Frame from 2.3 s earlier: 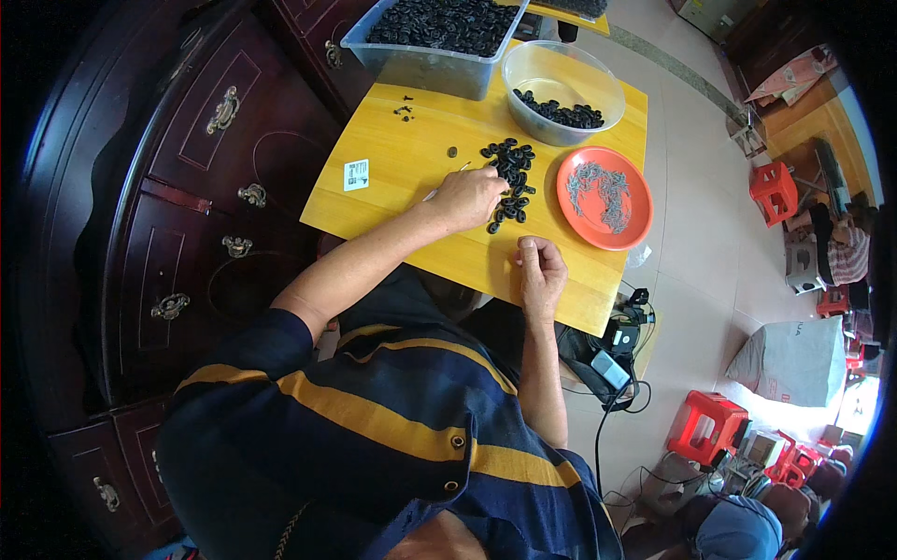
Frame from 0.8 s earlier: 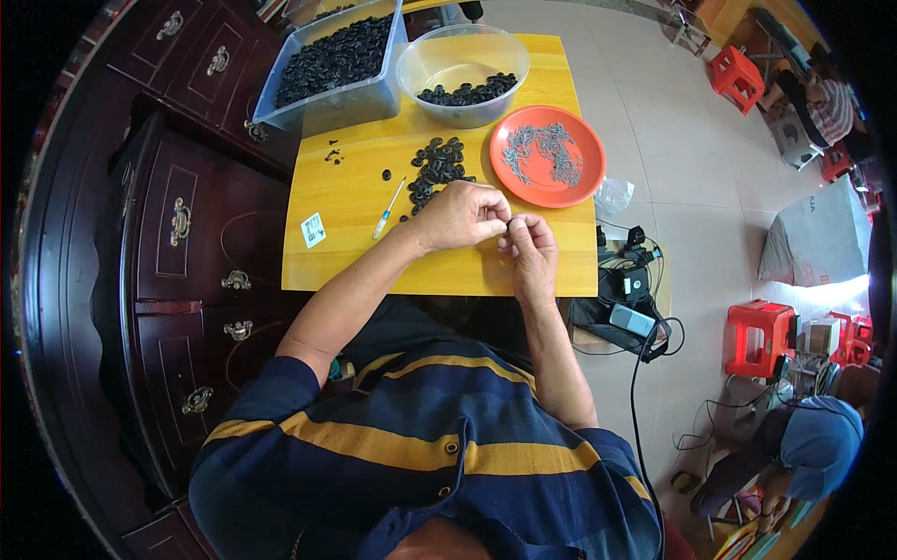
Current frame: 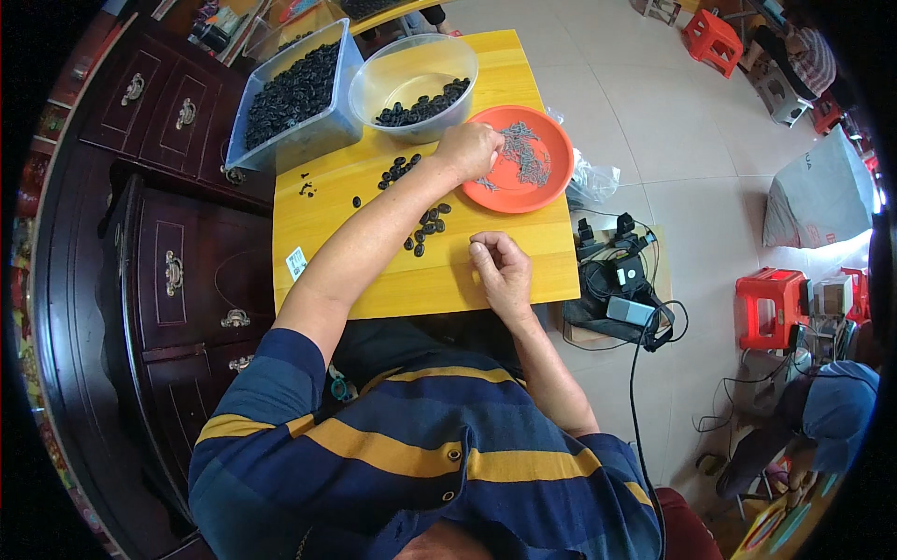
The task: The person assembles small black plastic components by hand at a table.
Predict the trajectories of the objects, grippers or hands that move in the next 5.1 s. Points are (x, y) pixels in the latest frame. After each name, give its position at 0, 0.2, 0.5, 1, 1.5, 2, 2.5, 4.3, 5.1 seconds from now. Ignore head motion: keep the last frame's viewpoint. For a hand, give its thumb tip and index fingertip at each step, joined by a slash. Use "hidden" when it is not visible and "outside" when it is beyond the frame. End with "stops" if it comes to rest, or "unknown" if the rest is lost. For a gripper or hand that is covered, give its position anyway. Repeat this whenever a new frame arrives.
black oval plastic piece: hidden hidden hidden (478, 237) (476, 244) (458, 257) (453, 263) (476, 247) (474, 249)
left hand: (493, 151)/(493, 154) (498, 155)/(497, 156) (504, 161)/(500, 160) (487, 171)/(485, 167) (450, 243)/(454, 238) (443, 257)/(443, 246) (438, 262)/(438, 251) (447, 226)/(443, 221) (449, 238)/(455, 232)
right hand: (473, 249)/(475, 244) (473, 249)/(473, 244) (473, 249)/(473, 244) (479, 241)/(479, 238) (479, 245)/(477, 237) (461, 259)/(461, 251) (456, 266)/(456, 257) (479, 247)/(480, 241) (477, 250)/(478, 243)

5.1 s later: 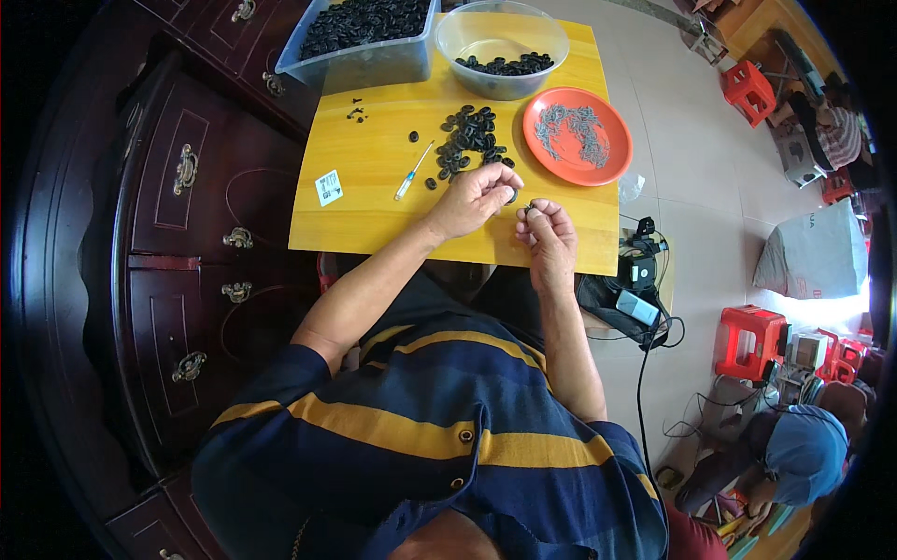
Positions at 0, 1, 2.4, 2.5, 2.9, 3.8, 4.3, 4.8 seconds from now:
left hand: (510, 192)/(516, 188) (507, 213)/(518, 197) (514, 218)/(521, 199) (513, 218)/(520, 199) (516, 216)/(521, 200) (489, 214)/(496, 207) (426, 114)/(430, 99) (461, 189)/(458, 180)
right hand: (534, 210)/(534, 204) (528, 213)/(529, 208) (533, 211)/(527, 210) (530, 211)/(524, 210) (530, 210)/(525, 211) (519, 215)/(511, 222) stops

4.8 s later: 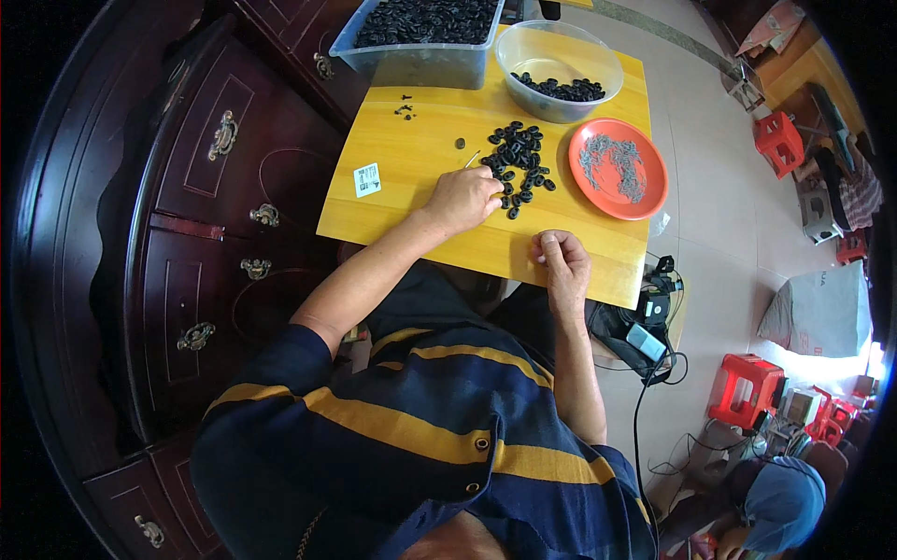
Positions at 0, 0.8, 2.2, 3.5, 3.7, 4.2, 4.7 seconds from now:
left hand: (500, 202)/(497, 193) (496, 201)/(498, 195) (557, 227)/(559, 228) (608, 170)/(608, 167) (581, 192)/(581, 188) (559, 227)/(565, 213) (561, 229)/(569, 213)
right hand: (548, 235)/(540, 240) (548, 236)/(539, 240) (564, 235)/(562, 230) (570, 245)/(572, 237) stops

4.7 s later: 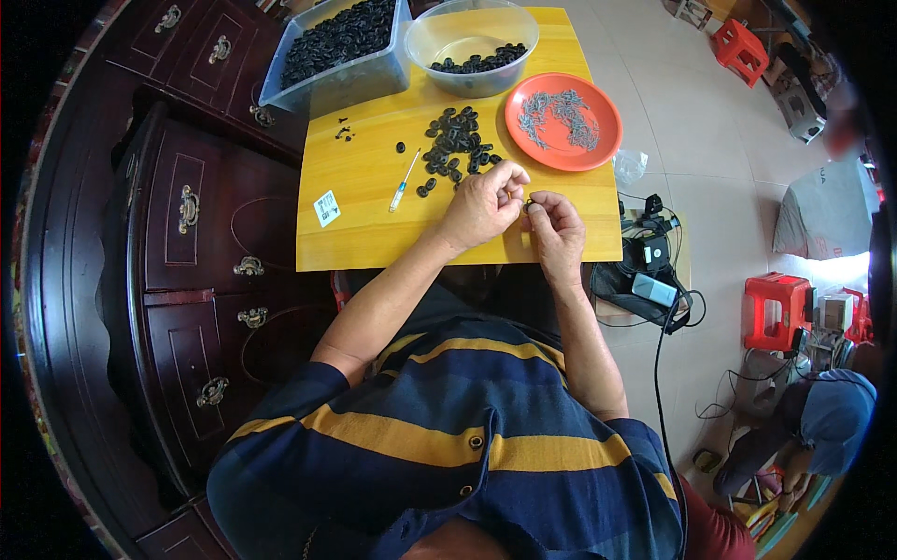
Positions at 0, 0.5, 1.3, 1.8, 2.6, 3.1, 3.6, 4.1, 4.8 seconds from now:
black oval plastic piece: hidden hidden hidden (458, 179) (532, 248) (532, 252) (533, 256) (516, 230) (487, 210)
left hand: (518, 200)/(520, 182) (517, 199)/(521, 183) (475, 200)/(480, 183) (455, 184)/(457, 172) (525, 254)/(523, 247) (525, 259)/(531, 256) (528, 262)/(530, 255) (513, 238)/(522, 223) (490, 217)/(493, 207)

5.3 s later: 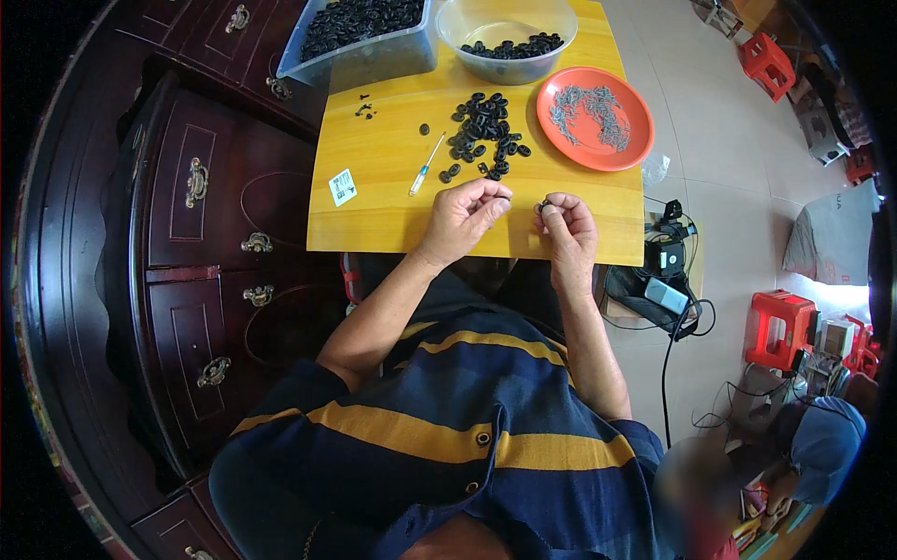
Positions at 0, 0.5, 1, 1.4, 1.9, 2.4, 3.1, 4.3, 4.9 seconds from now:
black oval plastic piece: (544, 206) (533, 211) stops
black oval plastic piece: (503, 199) (509, 203) (514, 208) (515, 208) (514, 207) (519, 207) (520, 209) (517, 207) (517, 198)
right hand: (550, 207)/(551, 199) (536, 215)/(536, 207) stops

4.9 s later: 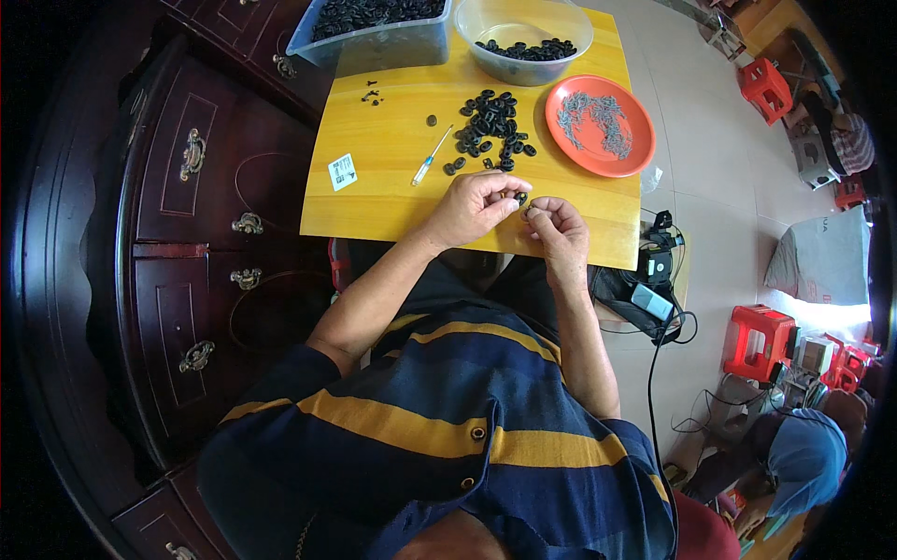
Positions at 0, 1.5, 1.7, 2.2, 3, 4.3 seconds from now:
black oval plastic piece: (530, 209) (531, 210) (534, 211) (555, 206) (531, 209) (537, 201)
left hand: (514, 204)/(526, 192) (522, 205)/(520, 206) (520, 203)/(520, 202) (504, 199)/(507, 191) (514, 207)/(523, 191) (535, 216)/(544, 182)
right hand: (533, 211)/(534, 205) (532, 215)/(532, 209) (537, 214)/(537, 208) (558, 209)/(559, 203) (535, 212)/(536, 204) (544, 201)/(537, 199)

